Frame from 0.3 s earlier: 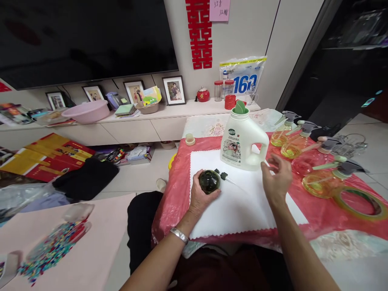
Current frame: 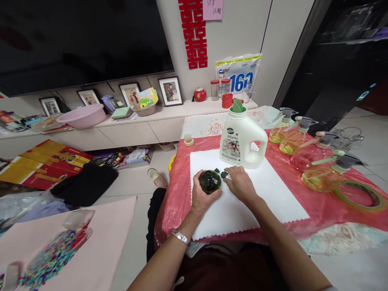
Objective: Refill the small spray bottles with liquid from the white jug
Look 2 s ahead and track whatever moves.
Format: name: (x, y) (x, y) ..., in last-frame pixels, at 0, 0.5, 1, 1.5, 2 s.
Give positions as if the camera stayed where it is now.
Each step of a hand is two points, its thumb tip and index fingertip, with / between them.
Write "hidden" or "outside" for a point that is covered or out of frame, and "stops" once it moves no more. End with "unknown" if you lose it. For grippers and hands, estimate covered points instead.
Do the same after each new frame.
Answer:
dark green spray pump head with tube: (224, 174) (233, 162) (232, 143) (212, 163) (211, 172)
right hand: (225, 177)/(226, 172) (232, 165)/(231, 161) (226, 152)/(230, 138) (208, 171)/(206, 162) (207, 176)/(205, 170)

